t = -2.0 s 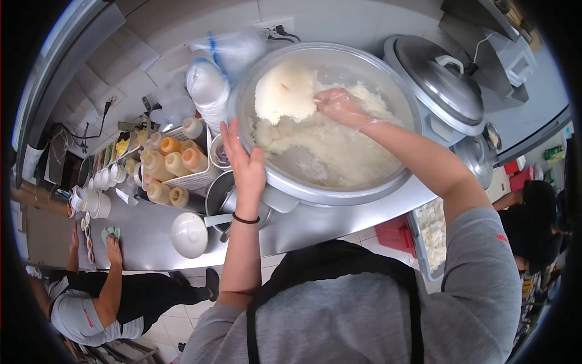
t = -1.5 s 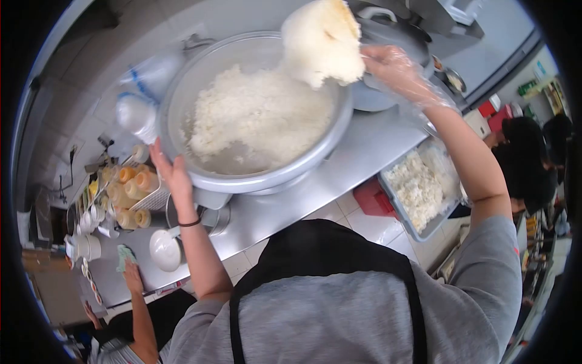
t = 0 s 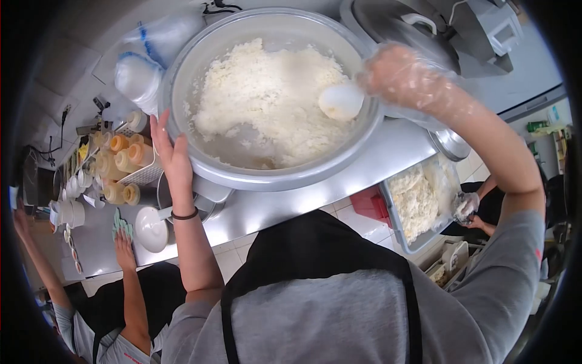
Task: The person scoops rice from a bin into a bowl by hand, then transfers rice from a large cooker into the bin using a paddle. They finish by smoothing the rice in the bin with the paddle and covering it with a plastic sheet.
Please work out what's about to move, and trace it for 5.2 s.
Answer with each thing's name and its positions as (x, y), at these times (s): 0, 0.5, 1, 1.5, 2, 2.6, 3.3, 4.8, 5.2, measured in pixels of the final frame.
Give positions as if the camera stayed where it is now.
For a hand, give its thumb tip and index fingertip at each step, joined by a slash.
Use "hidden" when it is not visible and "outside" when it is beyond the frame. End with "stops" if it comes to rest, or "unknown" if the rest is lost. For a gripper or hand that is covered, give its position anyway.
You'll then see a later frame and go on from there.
white plastic rice paddle: (344, 100) (314, 122) (289, 138) (267, 126) (316, 91) (474, 195) (459, 175) (265, 136) (281, 128)
left hand: (180, 134)/(168, 108) (178, 133)/(168, 105) (177, 133)/(166, 104) (178, 135)/(156, 105) (180, 134)/(154, 108) (180, 130)/(159, 109) (174, 133)/(156, 113) (178, 133)/(164, 104) (177, 135)/(162, 106)
right hand: (373, 74)/(366, 64) (339, 111)/(333, 108) (316, 138)/(314, 132) (285, 125)/(284, 116) (316, 96)/(316, 86) (473, 194)/(475, 189) (472, 186)/(474, 184) (278, 132)/(269, 126) (289, 126)/(283, 123)

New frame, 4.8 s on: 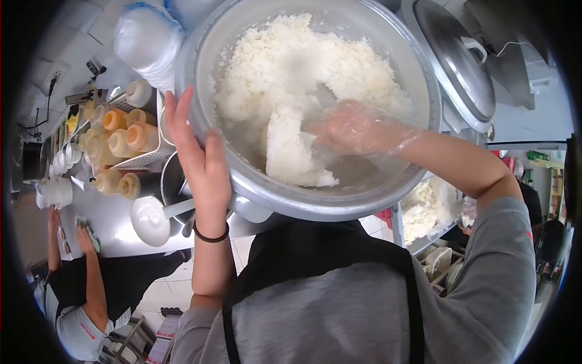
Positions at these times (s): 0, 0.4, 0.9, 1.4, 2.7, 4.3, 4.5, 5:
white plastic rice paddle: (310, 138) (340, 139) (400, 96) (501, 178) (449, 228) hidden hidden hidden
left hand: (209, 131)/(193, 86) (209, 133)/(189, 88) (366, 139)/(363, 102) (497, 195)/(510, 183) (458, 205)/(461, 190) (207, 110)/(197, 68) (200, 117)/(195, 70) (197, 115)/(181, 76)
right hand: (327, 137)/(317, 126) (352, 140)/(341, 131) (407, 104)/(397, 86) (504, 185)/(504, 173) (445, 240)/(446, 239) (393, 29)/(406, 39) (384, 32)/(401, 41) (401, 78)/(401, 75)

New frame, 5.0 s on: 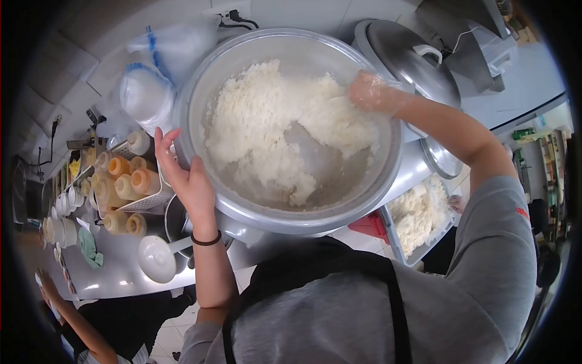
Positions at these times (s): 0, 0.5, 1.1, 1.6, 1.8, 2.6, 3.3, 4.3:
white plastic rice paddle: hidden (327, 157) hidden hidden hidden hidden (460, 198) (326, 79)
left hand: (194, 158)/(179, 128) (194, 156)/(179, 131) (192, 155)/(176, 131) (199, 162)/(155, 142) (294, 182)/(208, 124) (466, 213)/(497, 191) (455, 199)/(477, 178) (195, 149)/(191, 111)
right hand: (361, 101)/(361, 99) (349, 147)/(353, 139) (318, 159)/(318, 155) (333, 151)/(329, 145) (345, 138)/(338, 130) (472, 221)/(470, 217) (467, 207)/(467, 207) (344, 78)/(344, 79)

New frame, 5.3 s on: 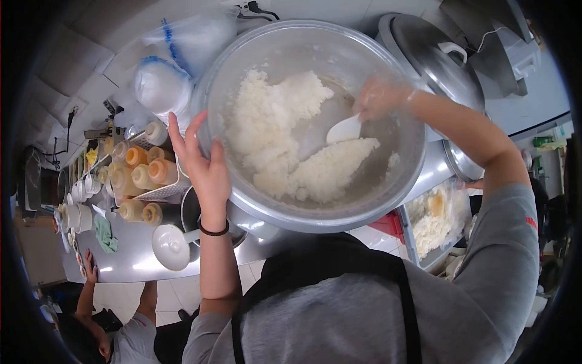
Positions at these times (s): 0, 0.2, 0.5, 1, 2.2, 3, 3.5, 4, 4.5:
white plastic rice paddle: (346, 130) (313, 164) (320, 161) (340, 151) (332, 139) (455, 157) (466, 226) (491, 136) (325, 162)
right hand: (364, 113)/(362, 106) (342, 150)/(340, 146) (348, 153)/(349, 151) (357, 145)/(357, 137) (345, 142)/(341, 137) (463, 165)/(454, 161) (469, 236)/(468, 239) (501, 165)/(501, 156) (343, 144)/(348, 136)

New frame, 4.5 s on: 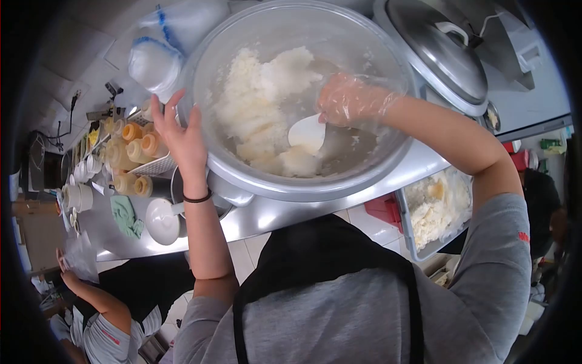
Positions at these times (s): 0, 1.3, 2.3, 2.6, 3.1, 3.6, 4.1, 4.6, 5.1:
white plastic rice paddle: (308, 133) (315, 125) (470, 227) (445, 233) (457, 202) (465, 212) (442, 77) (343, 43) (262, 36)
left hand: (195, 106)/(182, 89) (194, 104)/(185, 88) (177, 102)/(170, 91) (175, 100)/(168, 92) (410, 199)/(422, 185) (426, 190)/(435, 177) (188, 101)/(175, 89) (191, 108)/(182, 83) (192, 110)/(183, 82)
right hand: (327, 115)/(333, 108) (321, 121)/(326, 114) (473, 229)/(472, 232) (455, 234)/(456, 234) (456, 223)/(454, 217) (449, 231)/(454, 223) (461, 117)/(459, 101) (305, 67)/(300, 61) (284, 32)/(277, 28)

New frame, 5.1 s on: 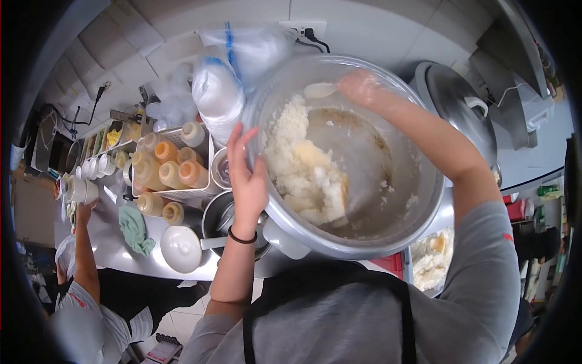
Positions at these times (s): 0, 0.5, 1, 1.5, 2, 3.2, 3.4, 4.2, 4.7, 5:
white plastic rice paddle: (321, 90) (351, 116) (385, 150) (414, 312) hidden hidden (360, 330) (436, 281) (451, 276) (456, 274)
gray plastic bin of rice: (431, 260) (431, 260) (431, 260) (431, 260) (437, 259) (418, 270) stops
left hand: (260, 158)/(257, 127) (258, 158)/(257, 129) (262, 157)/(261, 132) (303, 172)/(296, 146) (277, 156)/(267, 129) (440, 224)/(445, 202) (425, 280)/(430, 267) (460, 271)/(459, 257) (457, 212)/(464, 196) (349, 142)/(338, 121)
right hand: (344, 92)/(336, 86) (302, 149)/(303, 146) (427, 165)/(431, 153) (429, 303)/(428, 302) (396, 272)/(396, 268) (358, 296)/(356, 292) (357, 323)/(356, 323) (431, 289)/(434, 281) (443, 283)/(449, 279) (446, 277)/(449, 275)

